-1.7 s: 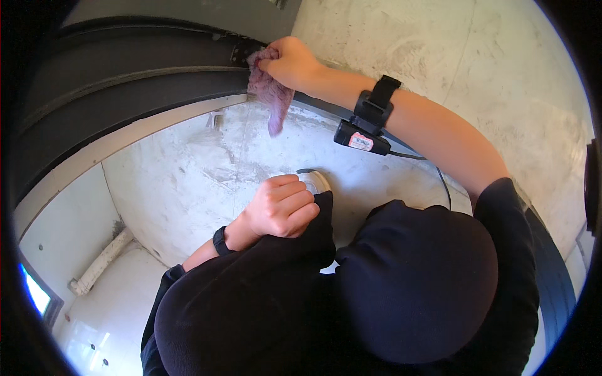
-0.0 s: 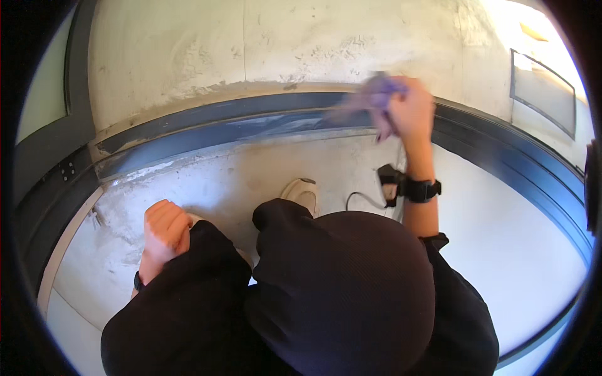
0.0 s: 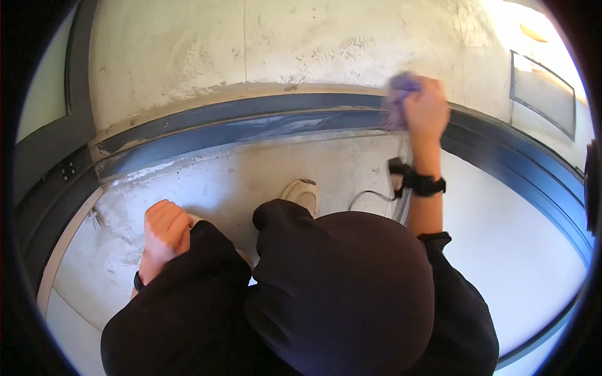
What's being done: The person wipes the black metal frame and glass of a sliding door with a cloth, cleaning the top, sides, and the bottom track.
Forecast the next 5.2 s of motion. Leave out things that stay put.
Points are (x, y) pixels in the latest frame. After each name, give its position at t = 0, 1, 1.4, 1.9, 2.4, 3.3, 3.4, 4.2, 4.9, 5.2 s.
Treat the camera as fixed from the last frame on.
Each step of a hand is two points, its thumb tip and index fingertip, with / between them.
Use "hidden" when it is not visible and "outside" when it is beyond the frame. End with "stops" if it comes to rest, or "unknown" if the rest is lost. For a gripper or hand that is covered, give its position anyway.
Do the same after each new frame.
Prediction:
purple cleaning cloth: (400, 97) (175, 224) (139, 130) (161, 94) (327, 65) (174, 188) (155, 198) (121, 166) (137, 241) (118, 184)
left hand: (184, 224)/(183, 227) (158, 232)/(159, 234) (164, 235)/(161, 236) (147, 177)/(147, 159) (155, 179)/(163, 167) (161, 197)/(163, 182) (153, 207)/(158, 188) (127, 196)/(114, 172) (129, 220)/(111, 224) (123, 190)/(99, 192)
right hand: (403, 94)/(405, 87) (165, 201)/(149, 205) (166, 135)/(147, 128) (200, 114)/(186, 98) (340, 91)/(333, 64) (270, 114)/(266, 108) (241, 144)/(232, 120) (237, 121)/(247, 75) (240, 125)/(236, 106) (238, 126)/(232, 111)

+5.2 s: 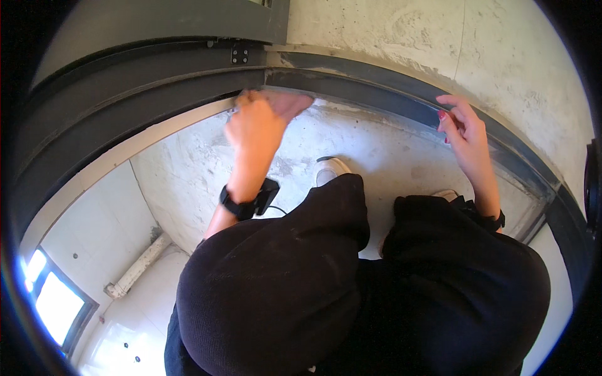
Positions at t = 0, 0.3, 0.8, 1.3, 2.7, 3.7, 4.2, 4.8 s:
purple cleaning cloth: (285, 102) (404, 97) (428, 162) (417, 170) (455, 116) (490, 171) (555, 189) (510, 137)
left hand: (288, 111)/(256, 99) (370, 126)/(381, 102) (389, 170)/(422, 135) (377, 163)/(402, 139) (391, 21)/(413, 39) (445, 166)/(459, 149) (369, 125)/(412, 111) (363, 115)/(406, 98)
right hand: (442, 117)/(441, 101) (450, 125)/(454, 104) (477, 132)/(487, 110) (432, 176)/(430, 168) (484, 188)/(478, 159) (499, 169)/(505, 146) (553, 194)/(558, 189) (488, 148)/(492, 148)

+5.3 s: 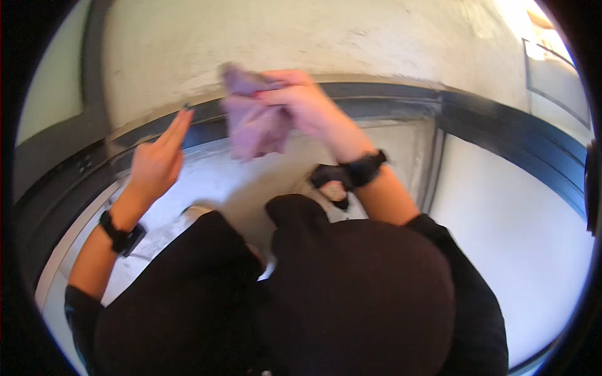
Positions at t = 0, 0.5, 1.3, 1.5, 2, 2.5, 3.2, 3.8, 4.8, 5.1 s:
purple cleaning cloth: (252, 117) (233, 128) (210, 110) (200, 106) (295, 113) (436, 98) (300, 98) (284, 70) (133, 152) (127, 144)
left hand: (175, 146)/(190, 110) (200, 122)/(213, 92) (159, 144)/(156, 128) (156, 130)/(144, 124) (248, 170)/(264, 147) (182, 145)/(191, 127) (155, 154)/(161, 141) (148, 174)/(152, 161) (162, 198)/(153, 169) (163, 194)/(153, 166)
right hand: (258, 100)/(246, 90) (243, 119)/(230, 79) (269, 114)/(257, 73) (257, 88)/(247, 75) (323, 96)/(297, 81) (438, 103)/(435, 94) (259, 120)/(254, 118) (289, 67)/(281, 62) (138, 150)/(142, 150) (131, 148)/(126, 152)

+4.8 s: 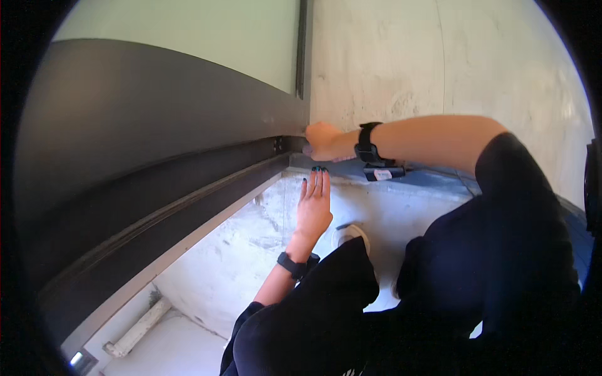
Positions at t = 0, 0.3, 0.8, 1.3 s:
purple cleaning cloth: (308, 149) (309, 141) (316, 141) (297, 141)
right hand: (315, 151)/(318, 152) (313, 147)/(305, 148) (329, 147)/(316, 134) (307, 155)/(300, 149)

